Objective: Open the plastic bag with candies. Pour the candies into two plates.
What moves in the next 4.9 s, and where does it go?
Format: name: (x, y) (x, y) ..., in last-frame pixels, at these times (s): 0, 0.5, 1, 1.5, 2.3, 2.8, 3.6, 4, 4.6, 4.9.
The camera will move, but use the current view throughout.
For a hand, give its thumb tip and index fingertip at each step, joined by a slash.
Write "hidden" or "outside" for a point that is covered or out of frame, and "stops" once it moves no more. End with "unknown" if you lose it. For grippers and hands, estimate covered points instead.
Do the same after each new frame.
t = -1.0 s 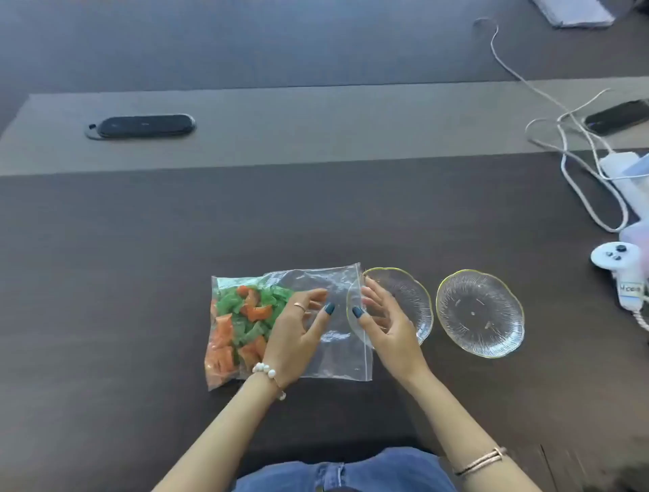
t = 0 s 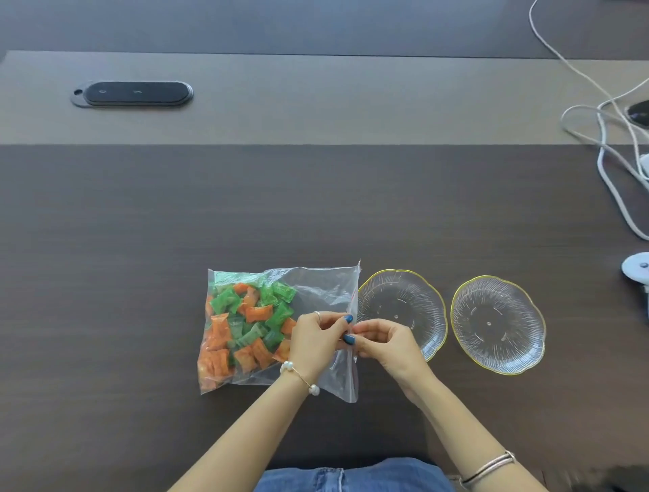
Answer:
clear plastic zip bag: (280, 327) (281, 327) (294, 320) (300, 320) (352, 305) (352, 306) (307, 299) (442, 302) (522, 315) (510, 314)
left hand: (347, 321)/(354, 323) (344, 315)/(348, 326) (327, 300)/(333, 311) (230, 304)/(232, 323) (303, 251)/(294, 258) (296, 248)/(286, 257) (226, 278)/(213, 284) (353, 261)/(345, 268) (520, 291)/(524, 264) (469, 287)/(482, 277)
right hand: (346, 338)/(349, 332) (354, 333)/(345, 330) (390, 322)/(388, 306) (361, 308)/(342, 298) (443, 298)/(427, 285) (435, 292)/(417, 281) (412, 262)/(392, 256) (567, 286)/(546, 273) (555, 318)/(540, 307) (553, 312)/(531, 307)

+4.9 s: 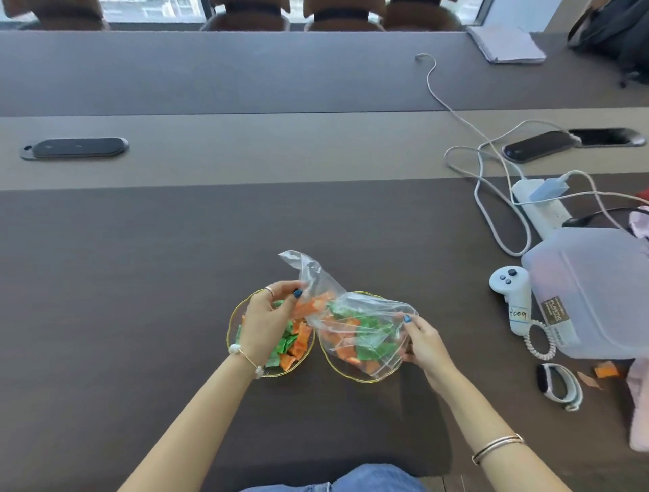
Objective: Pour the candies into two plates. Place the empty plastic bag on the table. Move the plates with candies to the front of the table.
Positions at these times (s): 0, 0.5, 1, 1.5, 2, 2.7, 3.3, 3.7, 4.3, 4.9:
clear plastic zip bag: (350, 320) (346, 310) (326, 287) (330, 288) (147, 281) (116, 313) (100, 312) (100, 312) (100, 312) hidden
gold-rimmed glass plate: (272, 333) (272, 333) (272, 333) (272, 333) (272, 333) (272, 333) (272, 333) (274, 331) (267, 285) (247, 131)
gold-rimmed glass plate: (362, 338) (362, 338) (362, 338) (362, 338) (362, 338) (362, 338) (362, 338) (362, 338) (361, 294) (313, 128)
left hand: (298, 293)/(308, 284) (325, 269)/(344, 247) (310, 259)/(331, 225) (266, 271)/(283, 234) (23, 302)/(21, 285) (25, 351)/(22, 339) (231, 338)/(228, 327) (235, 346)/(237, 329) (233, 314)/(240, 298) (226, 150)/(227, 148)
right hand: (406, 321)/(389, 317) (407, 320)/(393, 317) (392, 309)/(378, 311) (416, 304)/(406, 308) (234, 250)/(225, 247) (171, 298)/(177, 290) (382, 316)/(396, 307) (395, 346)/(400, 328) (394, 312)/(394, 296) (332, 147)/(336, 140)

